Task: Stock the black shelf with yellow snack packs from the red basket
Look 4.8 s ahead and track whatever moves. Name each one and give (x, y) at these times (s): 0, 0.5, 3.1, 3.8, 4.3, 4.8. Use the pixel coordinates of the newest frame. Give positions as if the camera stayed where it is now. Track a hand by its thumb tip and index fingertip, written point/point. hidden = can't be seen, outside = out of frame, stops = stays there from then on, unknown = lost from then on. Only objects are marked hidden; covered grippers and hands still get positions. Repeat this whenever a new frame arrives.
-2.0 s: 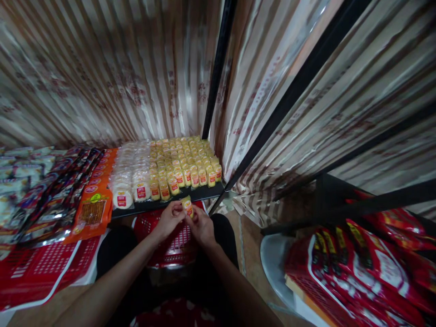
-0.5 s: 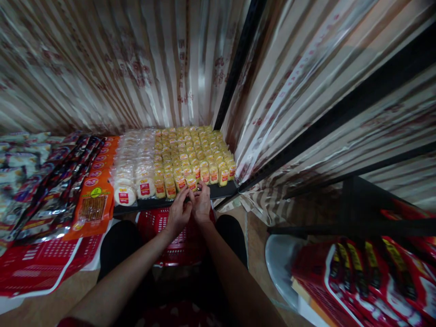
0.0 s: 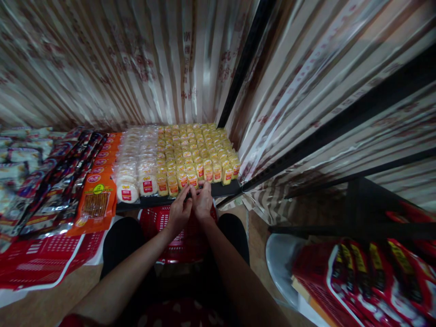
yellow snack pack: hidden hidden hidden (194, 226) (195, 222) (196, 217)
left hand: (190, 199)/(192, 187) (189, 201)/(193, 188) (176, 231)/(180, 226) (189, 234)/(192, 225) (187, 228)/(190, 221) (185, 218)/(188, 214)
right hand: (193, 186)/(198, 184) (193, 184)/(195, 183) (190, 226)/(189, 223) (202, 219)/(203, 218) (204, 214)/(202, 218) (204, 216)/(203, 215)

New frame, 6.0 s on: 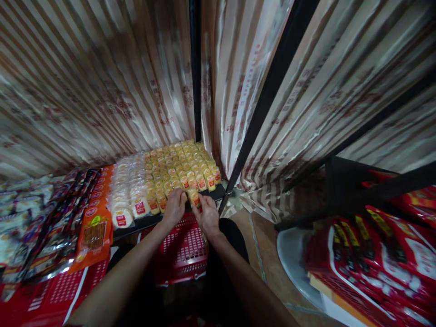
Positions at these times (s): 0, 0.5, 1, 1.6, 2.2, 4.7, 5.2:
yellow snack pack: (194, 198) (188, 191) (186, 190) (186, 188) stops
left hand: (184, 195)/(188, 192) (176, 206)/(184, 197) (174, 209)/(182, 199) (175, 208)/(182, 201) (175, 209)/(182, 201) (188, 235)/(188, 232) (182, 238)/(185, 230)
right hand: (194, 205)/(198, 194) (189, 199)/(193, 193) (188, 197)/(191, 191) (188, 196)/(190, 193) (187, 193)/(189, 194) unknown

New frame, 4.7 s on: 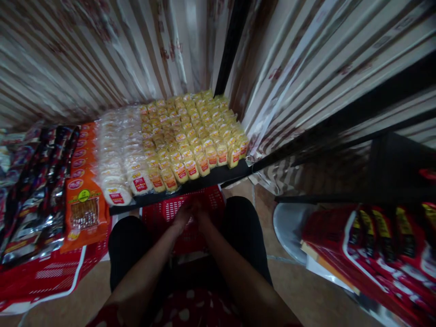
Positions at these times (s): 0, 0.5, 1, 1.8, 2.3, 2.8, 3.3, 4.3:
yellow snack pack: hidden (192, 212) (198, 220) (219, 195) (224, 175) (220, 164) (217, 161) (215, 155)
left hand: (196, 209)/(196, 205) (192, 215)/(194, 206) (189, 216)/(195, 215) (213, 194)/(212, 182) (218, 178)/(219, 166) (206, 182)/(214, 173) (202, 183)/(211, 174) (216, 182)/(221, 169)

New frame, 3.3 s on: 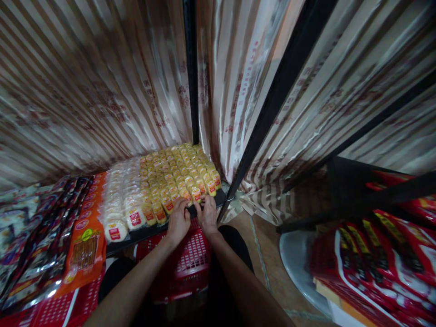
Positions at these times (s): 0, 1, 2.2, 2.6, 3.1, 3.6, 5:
left hand: (185, 212)/(191, 203) (196, 210)/(200, 199) (198, 215)/(202, 202) (197, 216)/(202, 204) (195, 219)/(202, 206) (195, 220)/(202, 208) (157, 227)/(153, 217)
right hand: (196, 202)/(199, 199) (200, 204)/(198, 199) (205, 206)/(201, 198) (206, 207)/(201, 197) (209, 209)/(204, 197) (211, 206)/(211, 192) (197, 213)/(194, 201)

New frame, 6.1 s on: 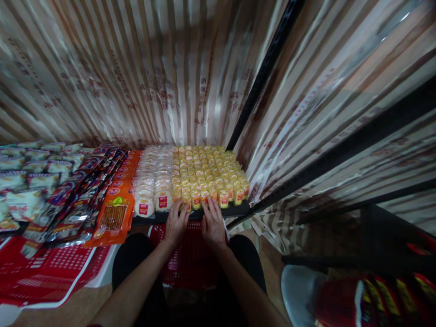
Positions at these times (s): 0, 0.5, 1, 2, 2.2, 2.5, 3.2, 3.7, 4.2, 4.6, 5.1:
left hand: (187, 213)/(188, 204) (189, 216)/(193, 205) (205, 218)/(215, 211) (221, 213)/(230, 203) (221, 213)/(228, 203) (223, 211)/(231, 203) (223, 208)/(232, 201) (226, 208)/(233, 199) (232, 207)/(236, 198) (229, 206)/(236, 198) (228, 206)/(235, 197)
right hand: (207, 218)/(203, 202) (216, 216)/(221, 201) (224, 208)/(226, 198) (225, 208)/(229, 197) (229, 208)/(232, 197) (239, 206)/(241, 198) (241, 210)/(237, 200) (242, 213)/(238, 204) (241, 213)/(241, 200) (238, 213)/(240, 197) (246, 201)/(255, 192)

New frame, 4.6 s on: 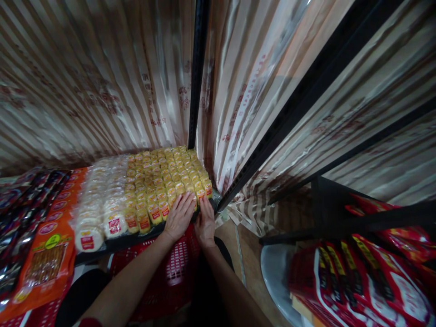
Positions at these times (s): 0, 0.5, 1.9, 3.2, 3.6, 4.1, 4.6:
right hand: (201, 215)/(200, 198) (205, 201)/(214, 190) (199, 193)/(208, 180) (191, 212)/(197, 202) (194, 211)/(198, 202) (197, 210)/(198, 203) (202, 203)/(208, 190)

